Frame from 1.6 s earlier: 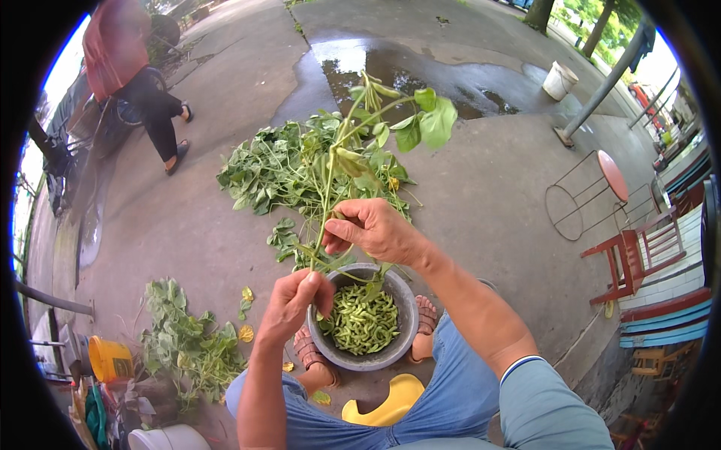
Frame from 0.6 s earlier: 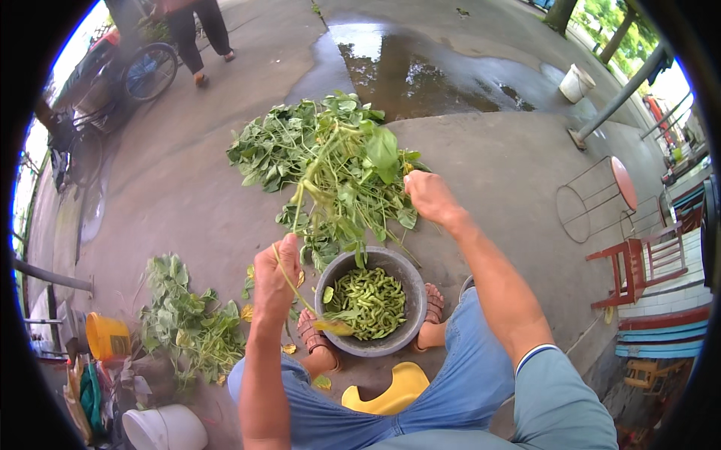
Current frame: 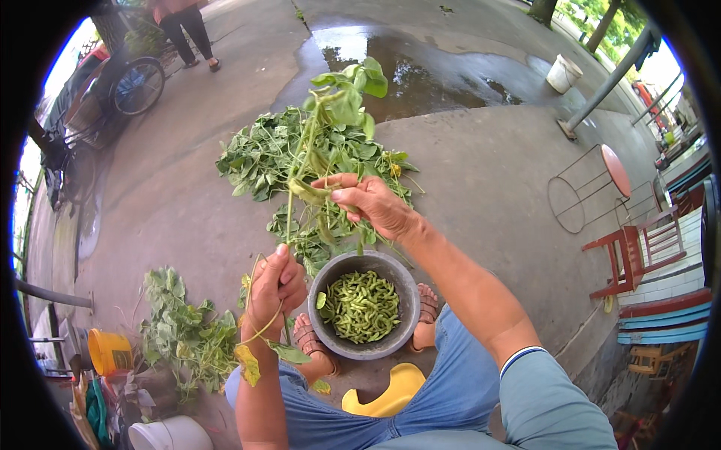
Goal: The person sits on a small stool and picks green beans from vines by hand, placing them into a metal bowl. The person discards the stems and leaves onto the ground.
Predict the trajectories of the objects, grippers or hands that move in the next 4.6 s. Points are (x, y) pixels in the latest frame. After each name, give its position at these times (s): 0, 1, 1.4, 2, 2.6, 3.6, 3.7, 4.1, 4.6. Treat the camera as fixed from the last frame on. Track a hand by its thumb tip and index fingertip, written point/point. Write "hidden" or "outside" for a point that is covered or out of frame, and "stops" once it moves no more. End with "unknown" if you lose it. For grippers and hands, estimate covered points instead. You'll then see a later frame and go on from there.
leafy green bean vine: (313, 169) (303, 189) (307, 181) (293, 198) (345, 180) (378, 183) (380, 182) (363, 192) (352, 211)
left hand: (279, 245)/(281, 280) (283, 245)/(286, 279) (292, 240)/(297, 272) (270, 236)/(275, 274) (324, 256)/(309, 276) (347, 268)/(332, 270) (341, 279)/(337, 260) (335, 254)/(337, 245) (341, 259)/(333, 267)
right hand: (332, 200)/(318, 191) (373, 183)/(372, 203) (316, 223)/(319, 227) (381, 243)/(390, 250) (358, 202)/(350, 191) (368, 224)/(357, 219) (364, 227)/(361, 220) (346, 237)/(351, 229) (343, 239)/(355, 240)

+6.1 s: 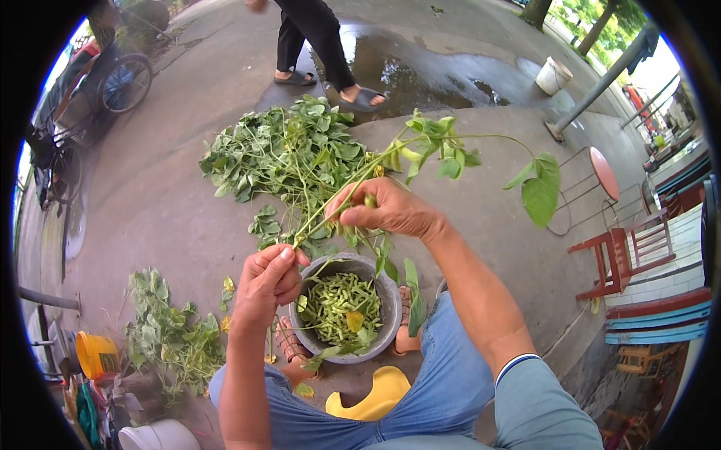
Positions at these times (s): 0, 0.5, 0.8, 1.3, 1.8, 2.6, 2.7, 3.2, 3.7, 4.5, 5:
leafy green bean vine: (360, 186) (360, 205) (352, 201) (345, 203) (334, 213) (297, 193) (299, 191) (311, 201) (323, 213) (295, 228) (276, 220)
left hand: (288, 248)/(303, 265) (285, 259)/(298, 277) (280, 256)/(291, 273) (284, 257)/(294, 271) (297, 255)/(288, 265) (266, 247)/(267, 236) (267, 249)/(271, 240) (273, 242)/(273, 265) (293, 257)/(288, 274) (283, 254)/(283, 266) (251, 234)/(254, 255)
right hand: (344, 212)/(330, 213) (355, 230)/(337, 227) (346, 225)/(342, 223) (340, 222)/(348, 218) (308, 255)/(316, 248) (328, 305)/(336, 293) (316, 296)/(324, 287) (310, 228)/(309, 216) (312, 243)/(311, 245) (376, 222)/(381, 224) (338, 305)/(341, 297)

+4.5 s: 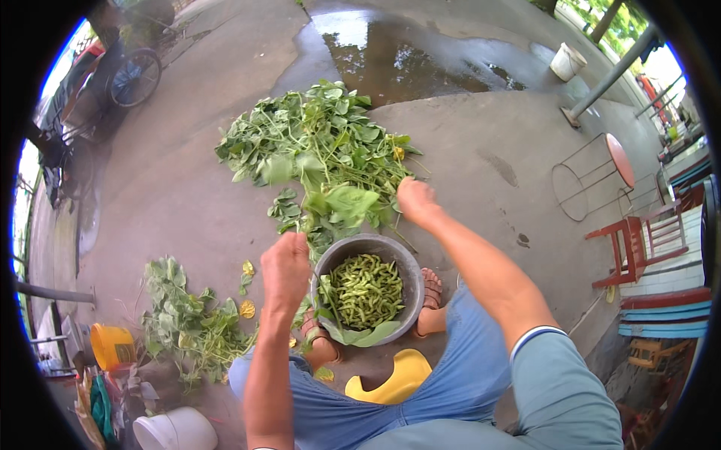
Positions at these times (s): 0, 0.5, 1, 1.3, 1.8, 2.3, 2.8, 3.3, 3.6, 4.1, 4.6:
leafy green bean vine: (315, 208) (297, 200) (279, 186) (301, 200) (310, 205) (304, 205) (291, 200) (319, 202) (314, 210) (323, 231) (313, 232)
left hand: (303, 234)/(303, 247) (271, 215)/(274, 236) (262, 216)/(260, 211) (264, 232)/(278, 221) (279, 223)/(285, 237) (286, 225)/(291, 236) (266, 221)/(275, 243) (277, 230)/(282, 258) (284, 240)/(284, 261) (301, 246)/(304, 260) (289, 248)/(286, 268)
right hand: (394, 203)/(398, 205) (358, 287)/(360, 279) (317, 218)/(309, 206) (352, 170)/(348, 159) (363, 151)/(362, 137) (366, 161)/(366, 168) (364, 166)/(381, 190) (368, 208)/(356, 219) (360, 218)/(359, 221) (374, 211)/(369, 222) (355, 233)/(364, 231)

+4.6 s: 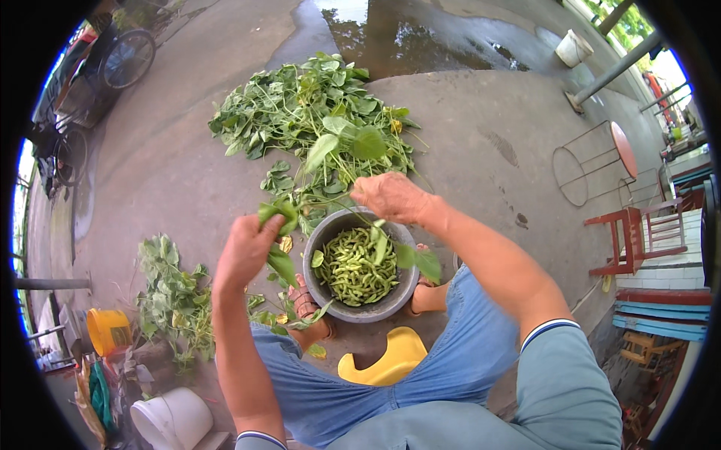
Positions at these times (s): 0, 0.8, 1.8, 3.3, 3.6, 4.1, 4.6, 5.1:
leafy green bean vine: (310, 200) (292, 177) (304, 194) (283, 193) (334, 122) (282, 55) (284, 130) hidden
bean vine with pods and sparse leaves: hidden hidden hidden hidden hidden hidden (213, 323) (207, 347)
left hand: (284, 216)/(280, 237) (259, 201)/(267, 230) (255, 219)/(254, 230) (152, 214)/(161, 207) (161, 328)/(166, 319) (249, 367)/(252, 363) (220, 304)/(220, 302) (231, 357)/(232, 357)
right hand: (354, 202)/(364, 201) (305, 197)/(308, 182) (381, 209)/(389, 209) (332, 228)/(331, 237) (365, 141)/(367, 133) (340, 84)/(336, 62) (427, 194)/(429, 190) (414, 208)/(414, 203)

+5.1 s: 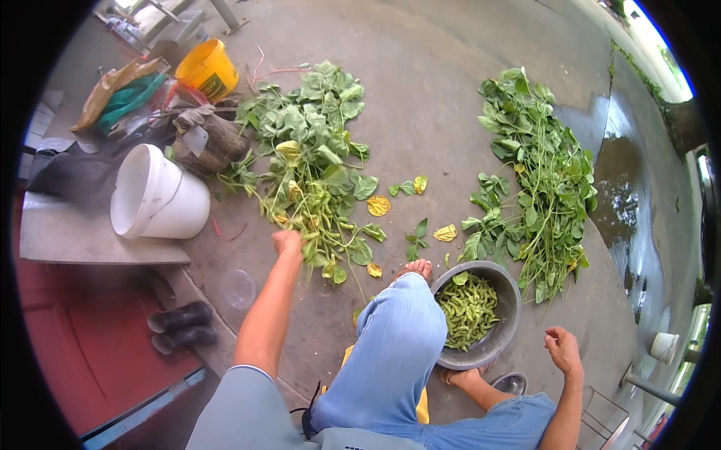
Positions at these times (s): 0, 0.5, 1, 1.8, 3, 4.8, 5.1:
bean vine with pods and sparse leaves: (284, 197) (224, 203) (637, 162) (632, 275) (584, 288) (626, 262) (625, 288)
left hand: (292, 230)/(291, 231) (239, 281)/(255, 279) (573, 236)/(569, 236) (598, 294)/(582, 308) (563, 296)/(537, 299) (591, 265)/(569, 284) (580, 293)/(555, 309)
right hand: (548, 339)/(548, 334) (540, 325)/(539, 320) (573, 321)/(566, 307) (603, 301)/(594, 287) (564, 285)/(566, 290) (512, 317)/(513, 315) (611, 298)/(593, 297)

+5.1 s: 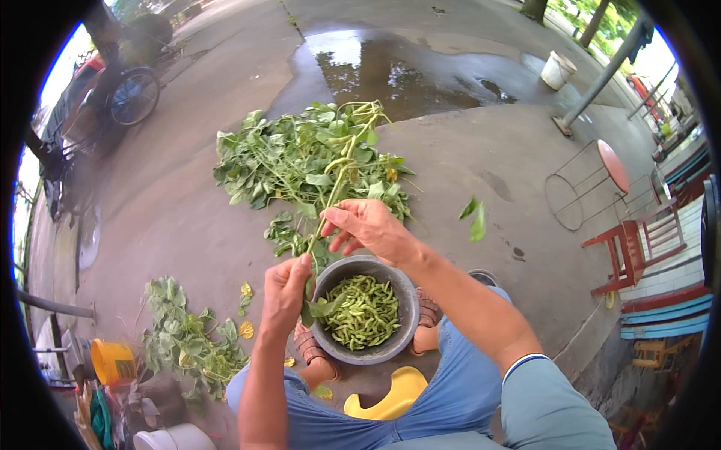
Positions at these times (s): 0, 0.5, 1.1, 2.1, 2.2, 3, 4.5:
bean vine with pods and sparse leaves: (340, 180) (337, 176) (353, 198) (365, 225) (361, 220) (360, 210) (331, 198)
left hand: (302, 254)/(309, 284) (316, 239)/(323, 242) (321, 258)/(313, 267) (326, 276)/(321, 276) (325, 268)/(317, 275) (331, 254)/(326, 276) (293, 251)/(299, 287)
right hand: (329, 213)/(327, 230) (314, 268)/(323, 264) (340, 243)/(333, 240) (341, 253)/(348, 249) (338, 247)/(346, 245) (424, 166)/(422, 168) (337, 278)/(345, 277)

